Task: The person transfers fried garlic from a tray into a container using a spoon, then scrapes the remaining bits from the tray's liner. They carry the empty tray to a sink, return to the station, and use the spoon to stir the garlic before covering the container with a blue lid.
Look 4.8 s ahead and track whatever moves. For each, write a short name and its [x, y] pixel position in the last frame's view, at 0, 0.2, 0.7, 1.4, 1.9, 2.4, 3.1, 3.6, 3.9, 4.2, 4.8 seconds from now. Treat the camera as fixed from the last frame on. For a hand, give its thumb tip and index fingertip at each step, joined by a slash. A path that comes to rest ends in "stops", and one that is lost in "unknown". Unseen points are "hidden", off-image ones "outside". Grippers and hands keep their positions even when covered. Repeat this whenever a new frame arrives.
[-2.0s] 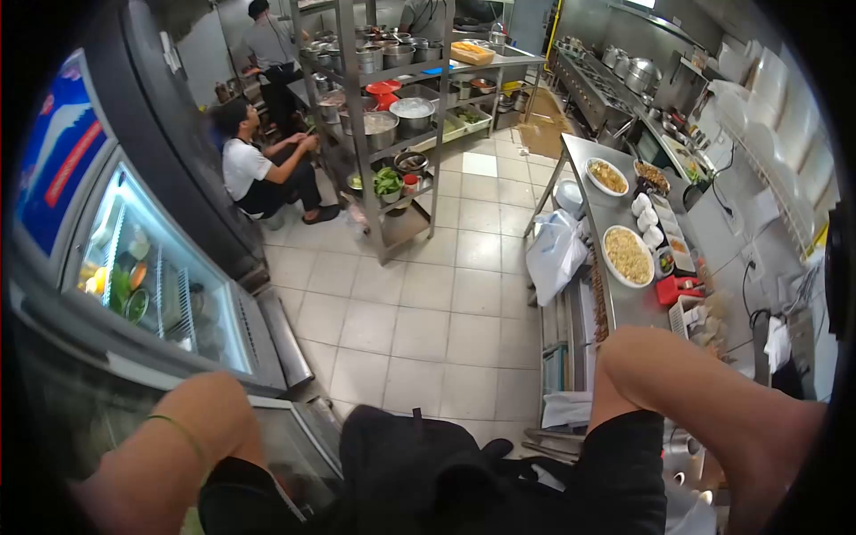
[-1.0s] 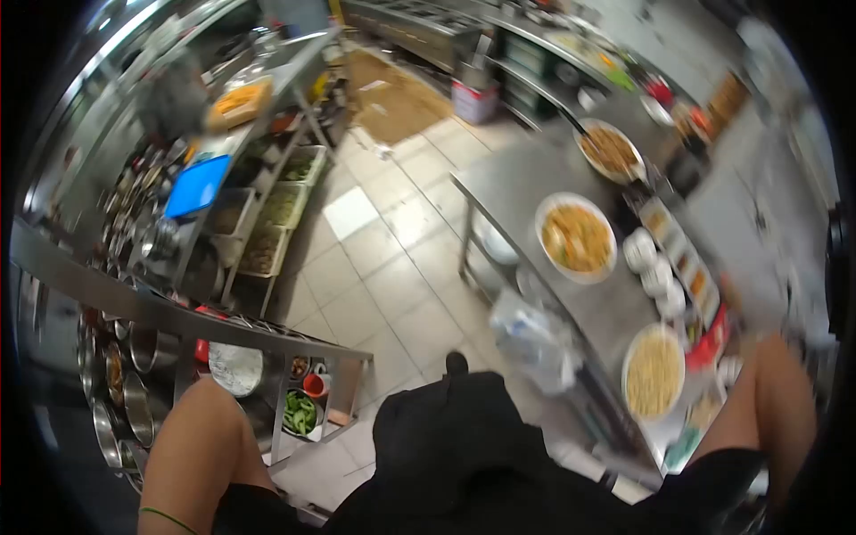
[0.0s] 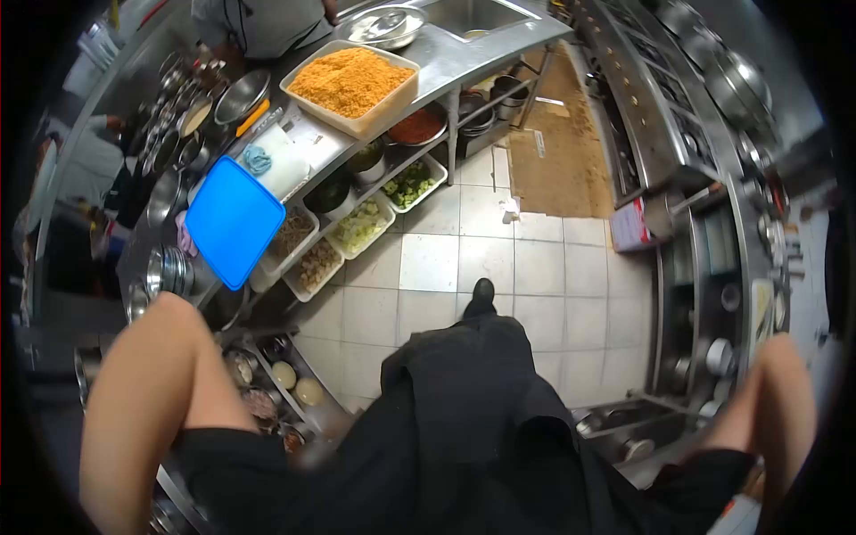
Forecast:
metal spoon: hidden [316, 98] [371, 85] [377, 61] [361, 55] [367, 84] [347, 68] [332, 60] [313, 56] [311, 58] [304, 58]

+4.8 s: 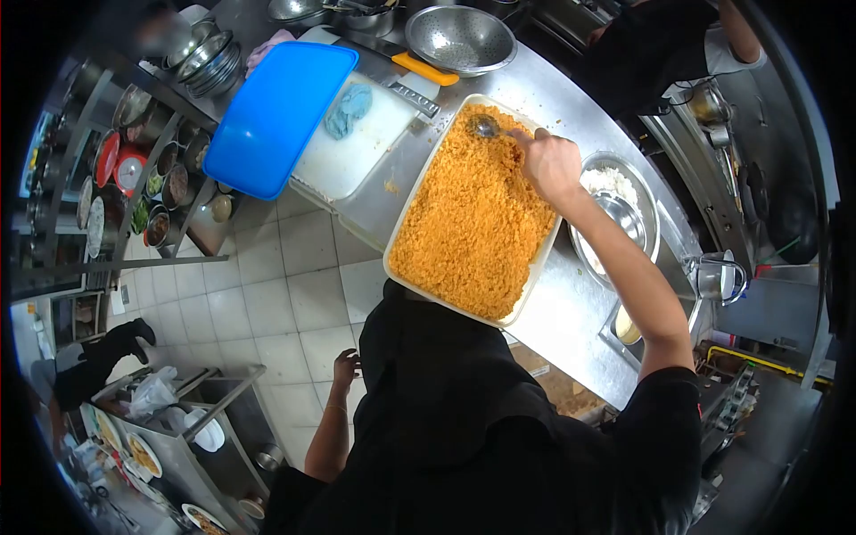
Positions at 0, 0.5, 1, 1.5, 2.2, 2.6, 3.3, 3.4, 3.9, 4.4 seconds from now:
metal spoon: [507, 132] [516, 104] [561, 162] [512, 166] [581, 184] [553, 206] [579, 175] [579, 179] [557, 236] [554, 199]
left hand: [355, 354]/[357, 346] [357, 351]/[358, 343] [359, 352]/[361, 343] [355, 343]/[357, 334] [353, 336]/[356, 327] [352, 343]/[354, 335] [348, 339]/[350, 331] [349, 339]/[350, 331] [357, 333]/[359, 325] [361, 334]/[363, 326]
right hand: [536, 150]/[515, 126] [538, 102]/[532, 102] [574, 162]/[571, 161] [543, 193]/[527, 166] [598, 199]/[590, 189] [579, 227]/[570, 208] [593, 183]/[590, 175] [595, 191]/[589, 181] [582, 255]/[569, 237] [582, 229]/[569, 204]

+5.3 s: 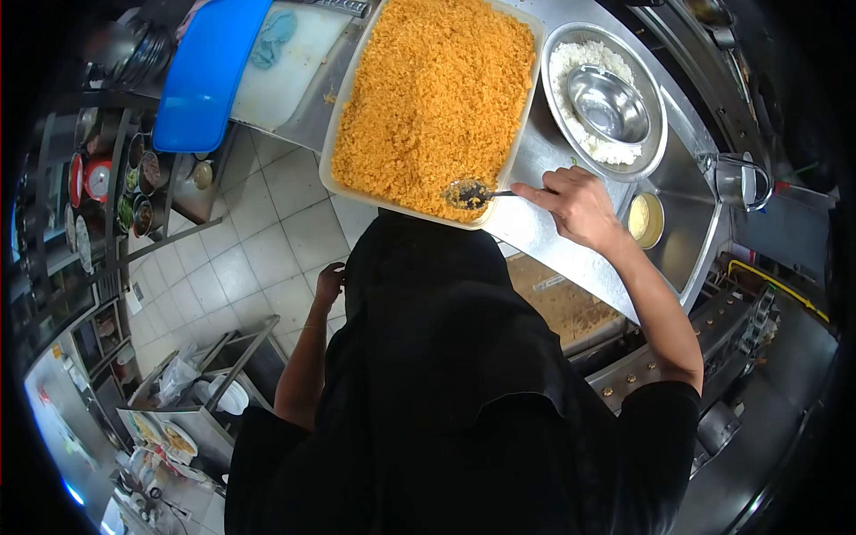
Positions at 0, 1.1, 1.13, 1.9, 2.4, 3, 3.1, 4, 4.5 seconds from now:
metal spoon: [500, 194] [447, 67] [444, 75] [385, 174] [471, 131] [515, 121] [517, 130] [536, 103] [543, 44]
right hand: [556, 198]/[520, 182] [503, 88]/[472, 67] [501, 96]/[468, 75] [448, 183]/[403, 165] [514, 144]/[494, 126] [565, 148]/[536, 125] [562, 154]/[537, 131] [577, 116]/[559, 103] [578, 56]/[565, 44]

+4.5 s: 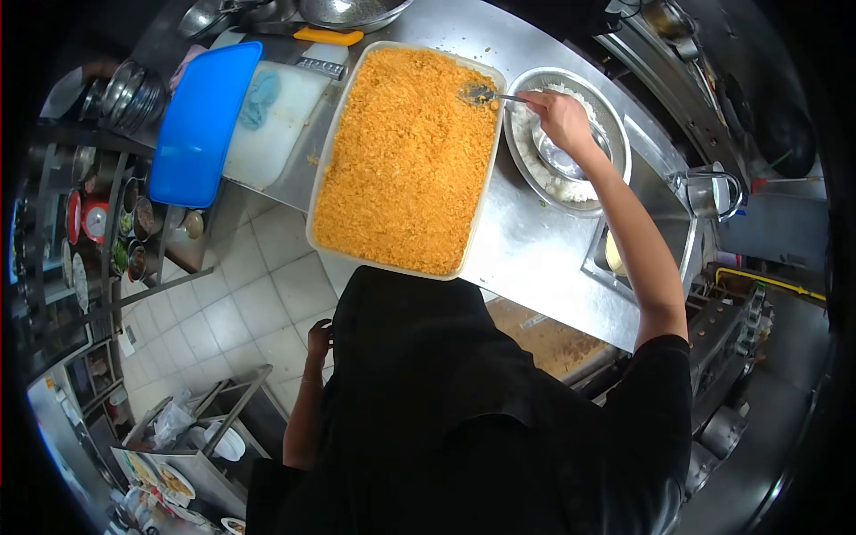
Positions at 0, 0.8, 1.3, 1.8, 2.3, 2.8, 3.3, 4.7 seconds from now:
metal spoon: [503, 96] [437, 62] [495, 86] [471, 95] [406, 87] [389, 128] [370, 182] [390, 130]
right hand: [536, 103]/[524, 93] [466, 71]/[449, 62] [518, 93]/[505, 86] [489, 105]/[483, 98] [436, 100]/[420, 86] [432, 141]/[401, 124] [415, 199]/[382, 177] [428, 134]/[405, 123]

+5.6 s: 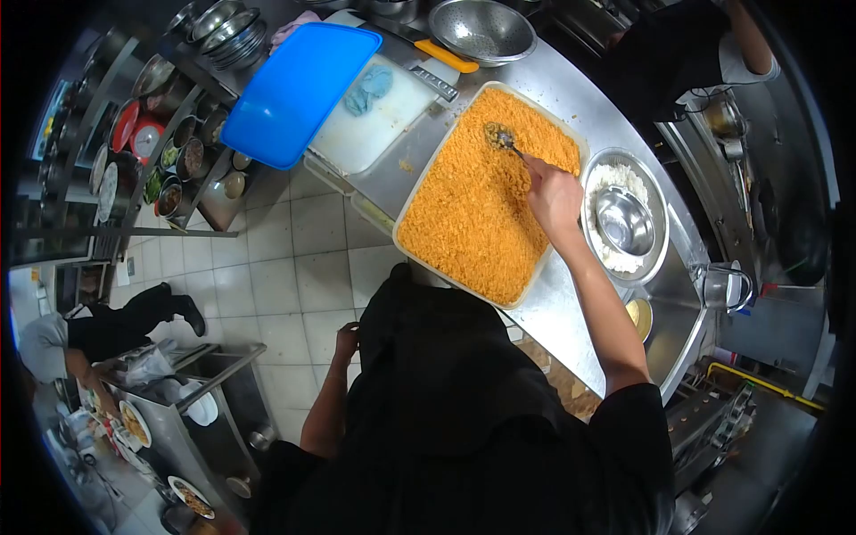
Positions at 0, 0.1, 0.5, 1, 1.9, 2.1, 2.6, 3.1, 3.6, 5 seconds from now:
metal spoon: [518, 151] [518, 147] [507, 133] [516, 134] [509, 138] [518, 125] [522, 112] [536, 166] [552, 148] [585, 175]
left hand: [361, 327]/[362, 319] [362, 329]/[363, 320] [362, 325]/[363, 319] [339, 288]/[343, 279] [346, 228]/[355, 222] [343, 289]/[350, 284] [356, 339]/[363, 331] [351, 346]/[356, 344] [355, 316]/[361, 313] [355, 329]/[362, 326]
right hand: [534, 170]/[523, 150] [534, 164]/[525, 149] [522, 160]/[514, 137] [535, 149]/[529, 138] [531, 161]/[519, 139] [539, 149]/[529, 128] [539, 133]/[530, 115] [569, 185]/[553, 164] [572, 173]/[561, 152] [591, 195]/[589, 180]

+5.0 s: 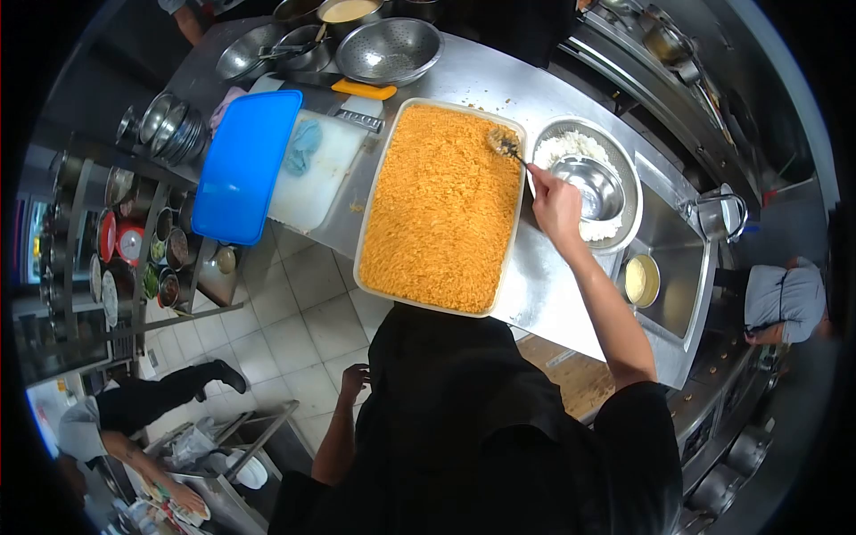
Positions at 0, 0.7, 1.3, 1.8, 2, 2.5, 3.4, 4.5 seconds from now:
metal spoon: [522, 159] [522, 156] [431, 190] [479, 187] [464, 222] [525, 172] [526, 159] [432, 276]
right hand: [534, 178]/[527, 163] [534, 161]/[530, 153] [459, 193]/[446, 184] [498, 197]/[490, 187] [496, 231]/[482, 222] [543, 185]/[534, 178] [537, 171]/[532, 163] [475, 268]/[449, 262]

